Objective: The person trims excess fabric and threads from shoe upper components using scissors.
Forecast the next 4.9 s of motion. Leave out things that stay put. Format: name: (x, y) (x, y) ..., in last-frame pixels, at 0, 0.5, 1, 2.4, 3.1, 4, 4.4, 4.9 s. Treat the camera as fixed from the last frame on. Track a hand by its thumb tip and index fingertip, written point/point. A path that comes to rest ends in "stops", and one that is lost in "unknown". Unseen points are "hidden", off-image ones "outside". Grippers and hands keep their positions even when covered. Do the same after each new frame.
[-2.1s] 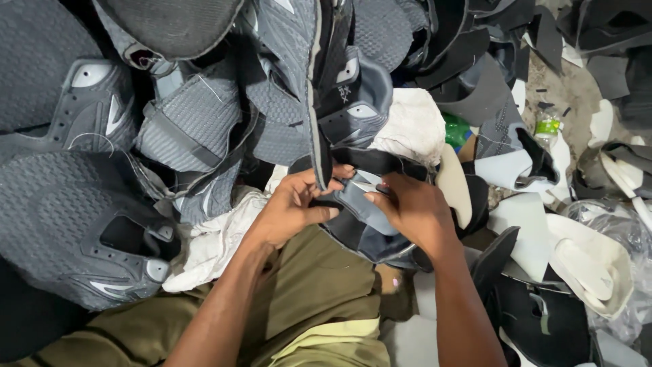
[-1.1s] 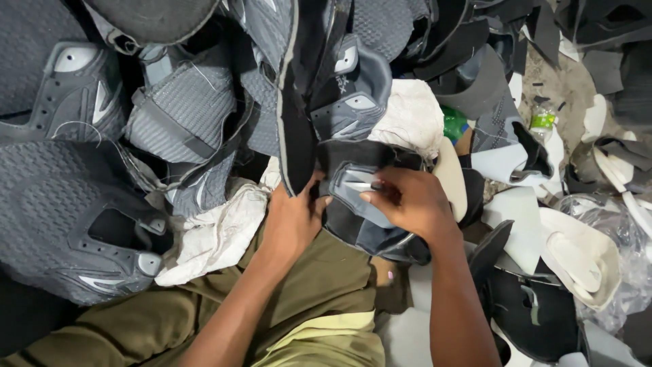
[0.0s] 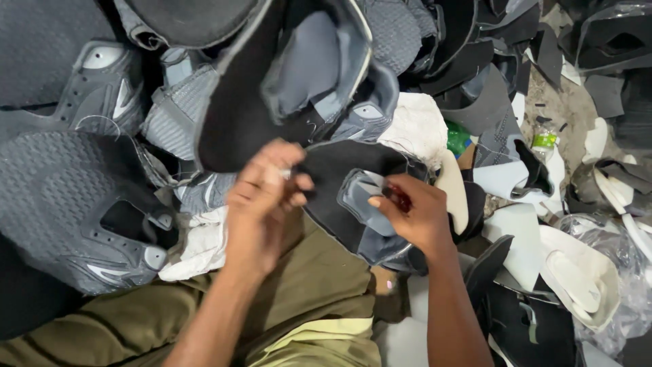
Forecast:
red-handled thread snips: (392, 196) (405, 174) (457, 187) (370, 221) (371, 221) (349, 211) stops
grey knit shoe upper: (365, 204) (360, 207) (371, 178) (328, 205) (336, 199) (326, 201) stops
left hand: (274, 171)/(276, 151) (276, 207)/(265, 188) (293, 198)/(300, 169) (288, 206)/(264, 185) (325, 208)/(316, 194) (313, 222)/(305, 206) (308, 211)/(303, 195) (317, 206)/(311, 197)
right hand: (370, 201)/(386, 188) (390, 172)/(410, 150) (430, 165)/(433, 166) (360, 223)/(357, 215) (361, 231)/(360, 206) (338, 225)/(347, 201) (338, 223)/(349, 202) (333, 222)/(346, 204)

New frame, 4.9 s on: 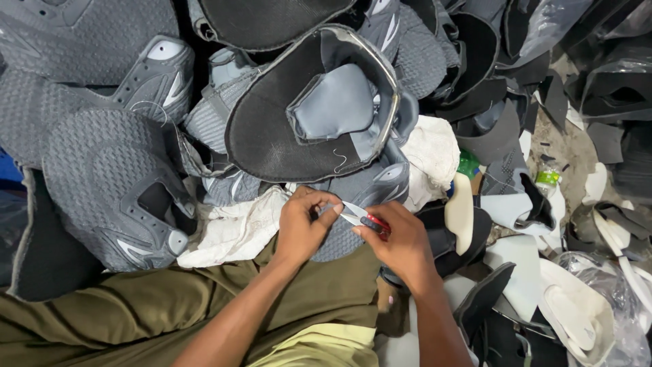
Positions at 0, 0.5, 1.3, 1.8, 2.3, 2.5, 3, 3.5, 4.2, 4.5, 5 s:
grey knit shoe upper: (350, 204) (350, 206) (343, 209) (343, 208) (340, 210) (340, 210) (338, 210) (336, 211) stops
left hand: (340, 212)/(335, 202) (333, 213)/(330, 211) (310, 198)/(307, 188) (309, 188)/(304, 185) (304, 188)/(299, 179) (300, 185)/(294, 179) (293, 175)/(290, 176) (293, 158)/(286, 150) (287, 188)/(284, 175) (288, 188)/(290, 184) (290, 184)/(289, 179)
right hand: (355, 228)/(369, 212) (355, 223)/(365, 213) (350, 225)/(365, 211) (349, 221)/(366, 208) (346, 219)/(364, 208) (345, 218)/(364, 207) (346, 216)/(365, 205) stops

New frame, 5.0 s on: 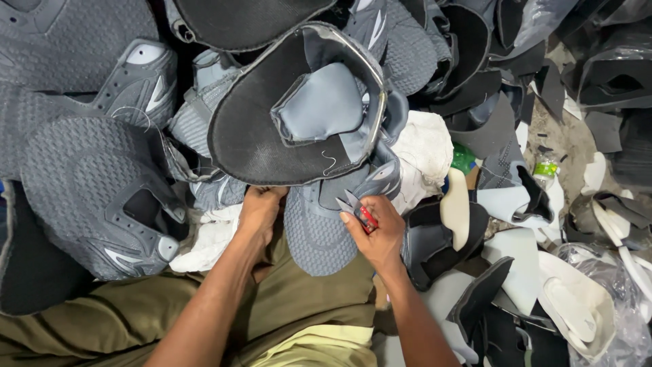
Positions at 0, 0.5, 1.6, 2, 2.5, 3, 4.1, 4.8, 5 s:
red-handled thread snips: (360, 213) (360, 212) (358, 212) (357, 212) (350, 219) (348, 221) (348, 216) stops
left hand: (285, 186)/(283, 180) (281, 184)/(273, 183) (324, 212)/(317, 200) (307, 208)/(302, 193) (302, 205)/(301, 196) (302, 205)/(298, 191) (297, 203)/(294, 199) (289, 207)/(296, 198) (292, 207)/(294, 201)
right hand: (344, 213)/(361, 208) (344, 212)/(362, 207) (341, 213)/(359, 206) (340, 213)/(359, 205) (335, 224)/(354, 211) (335, 230)/(349, 215) (334, 225)/(351, 211) stops

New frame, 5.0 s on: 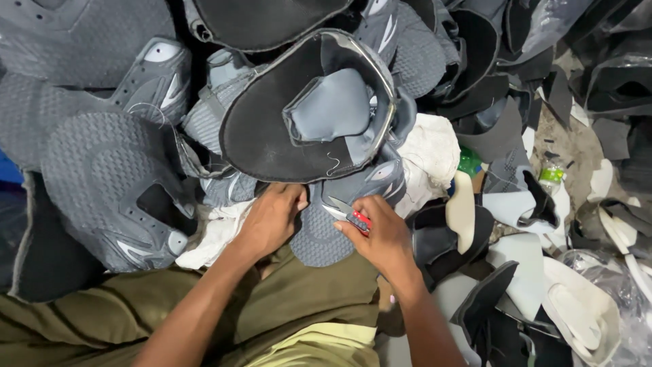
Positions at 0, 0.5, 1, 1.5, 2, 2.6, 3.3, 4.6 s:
red-handled thread snips: (351, 216) (348, 220) (345, 216) (336, 213) (377, 221) (344, 218) (441, 211) (430, 252)
grey knit shoe upper: (336, 210) (335, 212) (336, 210) (333, 211) (336, 212) (334, 215) (397, 241) (327, 227)
left hand: (297, 208)/(300, 202) (301, 214)/(302, 209) (300, 216)/(302, 213) (304, 218)/(303, 219) (237, 200)/(227, 192) (308, 225)/(290, 204) (385, 308)/(377, 281) (271, 224)/(274, 196)
right hand: (337, 225)/(357, 209) (335, 227)/(351, 209) (331, 227)/(348, 209) (325, 221)/(339, 209) (359, 228)/(376, 211) (332, 222)/(347, 215) (419, 209)/(430, 196) (394, 248)/(395, 227)

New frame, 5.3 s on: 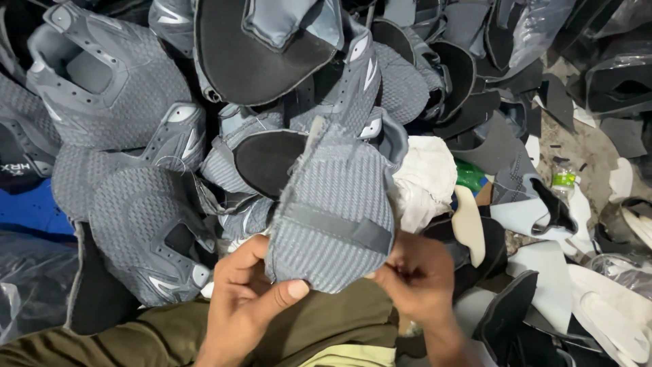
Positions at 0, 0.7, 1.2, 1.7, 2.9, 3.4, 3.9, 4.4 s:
red-handled thread snips: (419, 266) (421, 271) (349, 322) (344, 344) (321, 270) (325, 267) (320, 282) (315, 283)
grey knit shoe upper: (331, 214) (324, 245) (288, 250) (255, 264) (270, 254) stops
left hand: (303, 285)/(296, 262) (309, 341)/(295, 315) (291, 312)/(282, 279) (251, 326)/(239, 275) (296, 301)/(280, 276) (276, 281)/(273, 281) (266, 284)/(270, 281) (265, 282)/(266, 289)
right hand: (371, 267)/(375, 266) (391, 302)/(374, 263) (332, 322)/(320, 294) (308, 346)/(306, 312) (306, 292)/(309, 267) (310, 292)/(312, 261) (308, 308)/(309, 272) (308, 310)/(306, 269)

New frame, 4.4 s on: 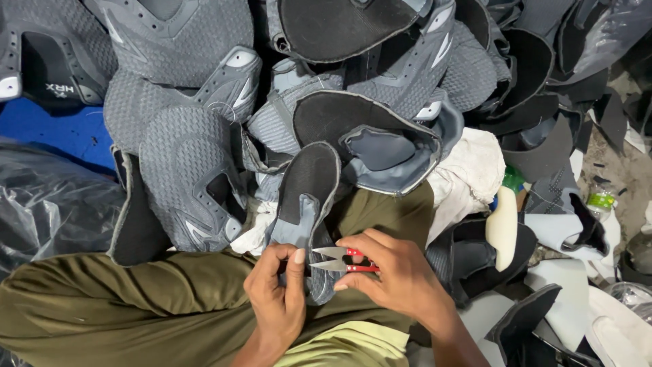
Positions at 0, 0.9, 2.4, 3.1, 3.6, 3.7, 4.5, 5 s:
red-handled thread snips: (348, 261) (344, 256) (346, 241) (404, 208) (407, 199) (407, 196) (407, 194) (411, 208)
grey knit shoe upper: (305, 220) (304, 219) (308, 227) (322, 207) (331, 225) (332, 222) (332, 202) (321, 221)
left hand: (298, 250)/(297, 256) (304, 248)/(298, 256) (303, 274)/(300, 258) (253, 212)/(268, 221) (246, 214)/(256, 207) (253, 214)/(263, 207) (271, 235)/(276, 237) (258, 228)/(274, 224)
right hand: (337, 286)/(341, 245) (339, 271)/(343, 233) (332, 253)/(335, 231) (383, 218)/(377, 195) (388, 210)/(383, 196) (390, 206)/(386, 195) (397, 197)/(392, 191) (391, 226)/(395, 206)

